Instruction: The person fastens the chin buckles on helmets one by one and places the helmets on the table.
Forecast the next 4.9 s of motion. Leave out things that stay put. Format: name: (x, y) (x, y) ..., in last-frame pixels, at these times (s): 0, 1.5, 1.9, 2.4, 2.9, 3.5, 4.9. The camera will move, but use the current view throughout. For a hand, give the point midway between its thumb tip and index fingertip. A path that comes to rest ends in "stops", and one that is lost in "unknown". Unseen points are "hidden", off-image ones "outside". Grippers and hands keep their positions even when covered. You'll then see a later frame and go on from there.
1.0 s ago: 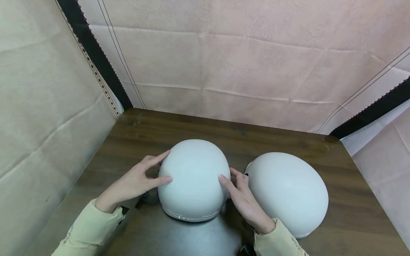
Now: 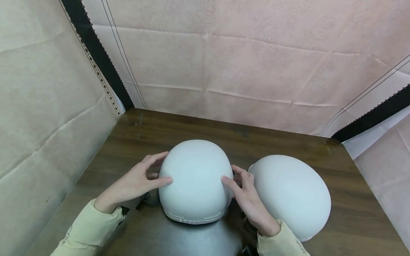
right hand: (225, 171) (226, 173) (226, 172) (226, 172) (225, 171) (223, 174) (226, 180)

